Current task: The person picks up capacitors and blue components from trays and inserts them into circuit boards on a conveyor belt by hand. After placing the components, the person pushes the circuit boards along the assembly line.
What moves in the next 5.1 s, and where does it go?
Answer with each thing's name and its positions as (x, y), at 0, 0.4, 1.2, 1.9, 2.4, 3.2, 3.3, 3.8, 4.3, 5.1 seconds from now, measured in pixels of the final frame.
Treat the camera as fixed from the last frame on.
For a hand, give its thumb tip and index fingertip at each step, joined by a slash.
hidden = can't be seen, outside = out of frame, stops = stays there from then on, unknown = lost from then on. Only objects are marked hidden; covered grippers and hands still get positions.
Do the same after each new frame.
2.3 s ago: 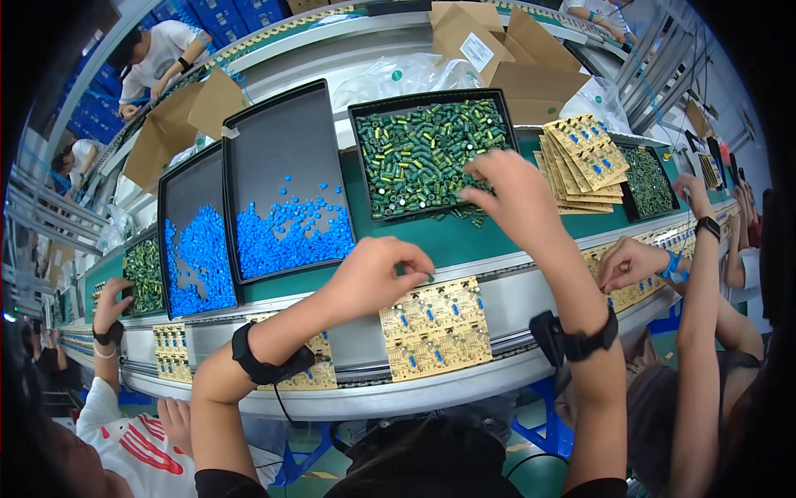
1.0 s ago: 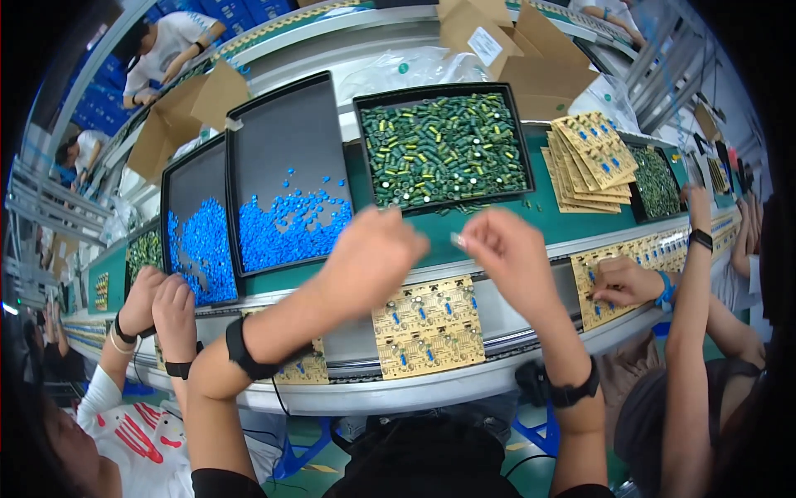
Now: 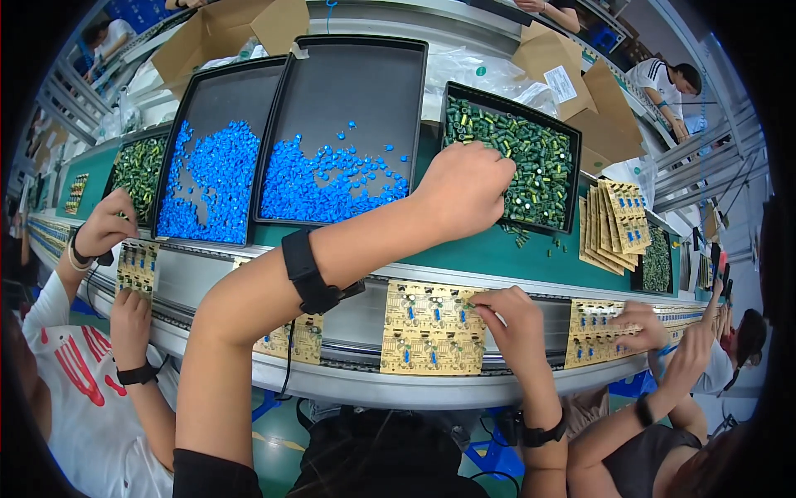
green capacitor: (469, 303) (464, 303) (445, 289) hidden hidden hidden hidden hidden hidden hidden
green capacitor: hidden (492, 203) (487, 224) (400, 318) (411, 331) hidden hidden hidden hidden hidden
green capacitor: hidden hidden hidden hidden (513, 183) (522, 276) (524, 289) (464, 341) (457, 344) (454, 349)
left hand: (492, 194)/(490, 186) (488, 210)/(489, 199) (481, 226)/(490, 222) (405, 334)/(411, 328) (407, 339)/(407, 336) (405, 329)/(417, 323) (433, 272)/(442, 265) (467, 192)/(474, 188) (472, 189)/(480, 178) (417, 260)/(431, 261)
right hand: (478, 313)/(477, 303) (473, 309)/(472, 300) (454, 296)/(454, 289) (486, 188)/(496, 178) (492, 177)/(504, 176) (499, 271)/(499, 265) (511, 290)/(503, 279) (470, 345)/(470, 338) (466, 347)/(471, 341) (491, 194)/(506, 179)

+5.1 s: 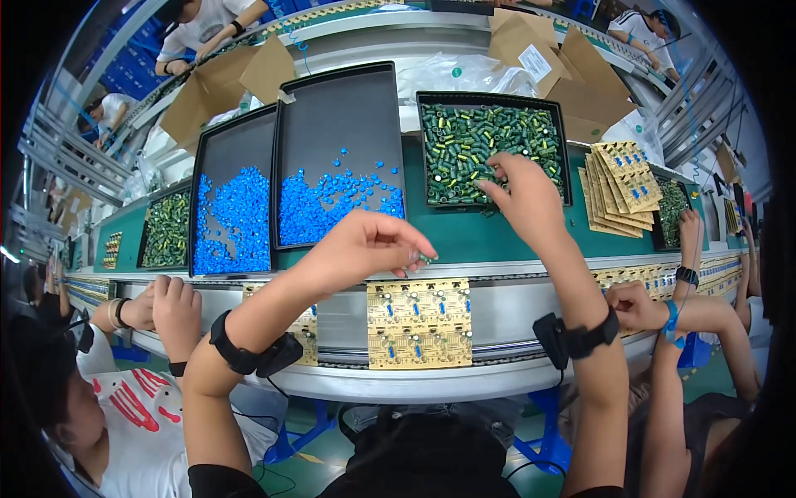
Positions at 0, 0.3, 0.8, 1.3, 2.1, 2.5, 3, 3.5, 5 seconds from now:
green capacitor: (427, 259) (392, 308) (386, 326) (383, 325) hidden hidden hidden hidden hidden
green capacitor: hidden hidden (465, 175) (469, 169) (458, 305) (452, 327) (435, 331) (418, 336) hidden
blue disc component: hidden hidden hidden hidden hidden hidden (373, 203) (372, 219) (388, 341)
left hand: (416, 256)/(430, 255) (391, 320)/(400, 313) (377, 334)/(382, 329) (371, 337)/(379, 332) (359, 217)/(358, 210) (366, 201)/(366, 198) (373, 210)/(377, 204) (371, 224)/(374, 215) (374, 356)/(389, 352)
right hand: (485, 185)/(496, 167) (466, 182)/(478, 168) (468, 178)/(477, 173) (470, 177)/(470, 162) (467, 311)/(461, 300) (459, 339)/(454, 333) (444, 339)/(439, 332) (428, 342)/(420, 334) (367, 212)/(365, 209)

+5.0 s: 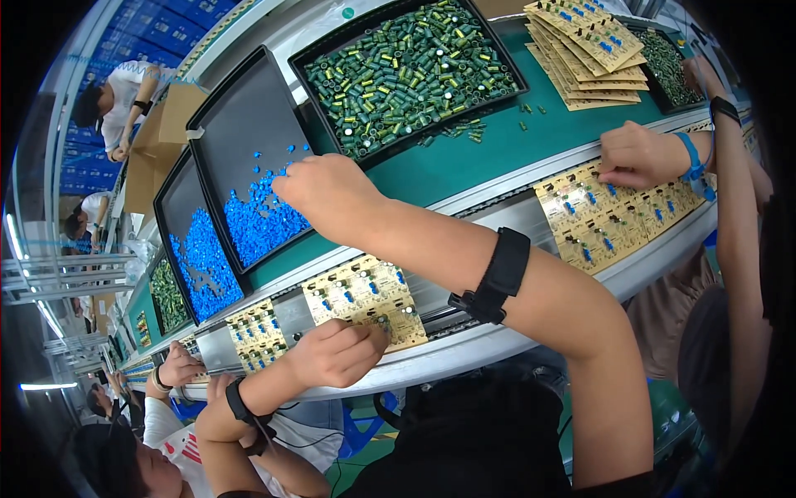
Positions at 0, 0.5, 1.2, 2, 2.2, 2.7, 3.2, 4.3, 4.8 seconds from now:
yellow circuit board panel: (595, 214) (595, 214) (595, 214) (595, 214) (595, 214) (595, 214) (595, 214) (575, 238) (548, 245)
blue disc component: (279, 177) (363, 270) (405, 327) (393, 334) (387, 334) hidden hidden hidden hidden
left hand: (369, 344)/(380, 336) (364, 346)/(377, 331) (390, 138)/(394, 134) (385, 134)/(387, 127) (386, 128)/(388, 123) (384, 123)/(386, 117) (377, 168)/(371, 152) (431, 200)/(432, 167) (469, 157)/(474, 140)
right hand: (303, 201)/(298, 200) (382, 283)/(369, 271) (417, 340)/(419, 337) (402, 335)/(404, 333) (400, 340)/(399, 337) (401, 335)/(402, 328) (410, 322)/(409, 306) (533, 199)/(537, 187) (458, 305)/(465, 289)

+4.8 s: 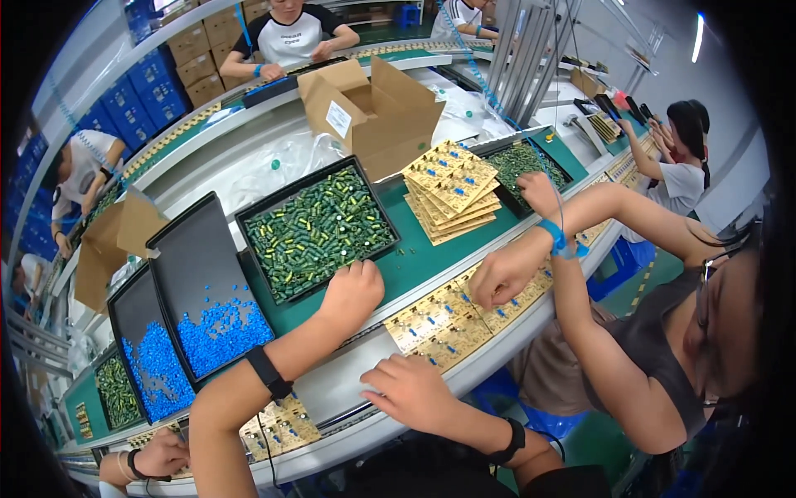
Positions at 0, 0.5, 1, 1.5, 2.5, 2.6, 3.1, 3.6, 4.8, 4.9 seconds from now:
yellow circuit board panel: (438, 329) (438, 329) (438, 329) (438, 329) (438, 329) (438, 329) (438, 329) (438, 329) (398, 355) (396, 357)
green capacitor: hidden hidden hidden hidden (339, 314) (346, 319) (349, 325) (358, 339) hidden hidden
green capacitor: hidden hidden hidden hidden (342, 215) (347, 222) (391, 299) (412, 318) stops
left hand: (364, 290)/(367, 277) (363, 287)/(366, 281) (284, 278)/(284, 271) (289, 277)/(289, 268) (329, 321)/(340, 307) (342, 325)/(351, 317) (344, 326)/(351, 319) (356, 340)/(361, 331) (359, 358)/(359, 355) (357, 359)/(358, 354)
right hand: (367, 395)/(369, 384) (361, 410)/(364, 399) (356, 264)/(359, 245) (353, 227)/(349, 217) (339, 224)/(342, 211) (345, 234)/(348, 222) (391, 307)/(390, 293) (414, 328)/(410, 311) (420, 333)/(410, 319) (421, 329)/(413, 317)

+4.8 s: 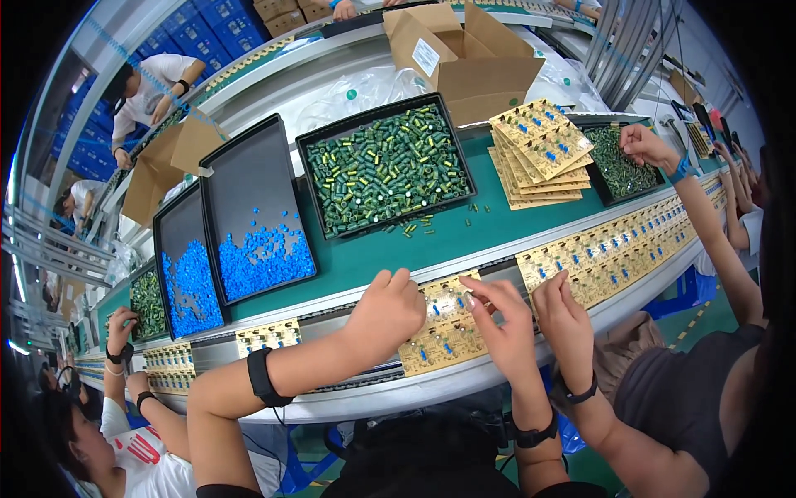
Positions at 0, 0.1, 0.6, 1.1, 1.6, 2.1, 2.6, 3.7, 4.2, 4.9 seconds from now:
yellow circuit board panel: (443, 324) (440, 325) (370, 342) stops
green capacitor: (469, 294) (473, 288) (462, 295) (450, 294) (435, 298) (431, 296) (423, 298) hidden hidden hidden
green capacitor: hidden hidden hidden hidden hidden (367, 266) (377, 286) hidden hidden hidden
green capacitor: hidden hidden hidden hidden hidden hidden hidden (388, 193) (423, 295) (419, 301)
left hand: (401, 315)/(402, 311) (399, 316)/(402, 311) (368, 223)/(368, 216) (380, 201)/(377, 193) (374, 206)/(371, 199) (359, 264)/(374, 257) (372, 289)/(380, 280) (367, 318)/(369, 314) (372, 209)/(375, 201) (371, 225)/(369, 219)
right hand: (473, 305)/(466, 287) (475, 301)/(470, 284) (470, 301)/(463, 287) (462, 299)/(455, 290) (448, 291)/(440, 286) (436, 294)/(435, 290) (434, 300)/(429, 296) (391, 200)/(398, 193) (427, 300)/(419, 289) (415, 308)/(408, 299)

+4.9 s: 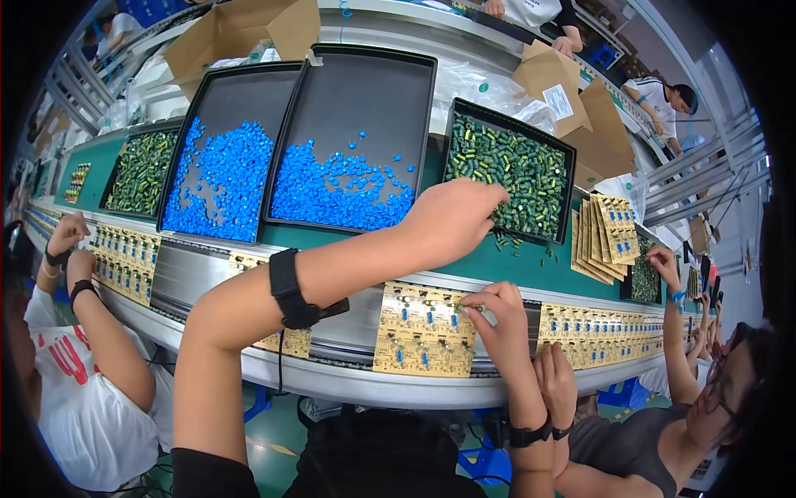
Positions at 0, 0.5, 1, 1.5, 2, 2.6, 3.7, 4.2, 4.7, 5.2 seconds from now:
green capacitor: (478, 308) (449, 302) hidden hidden hidden hidden hidden hidden hidden hidden
green capacitor: (504, 203) (448, 267) (384, 320) (385, 331) hidden hidden hidden hidden hidden hidden
green capacitor: hidden hidden hidden (488, 180) (477, 193) (457, 316) (454, 343) (449, 344) (441, 342) hidden
green capacitor: hidden hidden hidden hidden hidden hidden hidden hidden (487, 215) (412, 269)
left hand: (488, 222)/(487, 215) (441, 265)/(452, 267) (378, 324)/(389, 320) (377, 334)/(385, 332) (370, 348)/(381, 342) (355, 351)/(362, 343) (471, 208)/(474, 205) (477, 214)/(484, 199) (481, 224)/(486, 217) (408, 272)/(409, 265)
right hand: (469, 313)/(470, 302) (458, 301)/(456, 298) (473, 203)/(485, 199) (488, 187)/(493, 179) (484, 204)/(484, 192) (464, 317)/(451, 308) (463, 350)/(460, 339) (460, 349)/(461, 338) (448, 347)/(450, 337) (487, 243)/(497, 227)

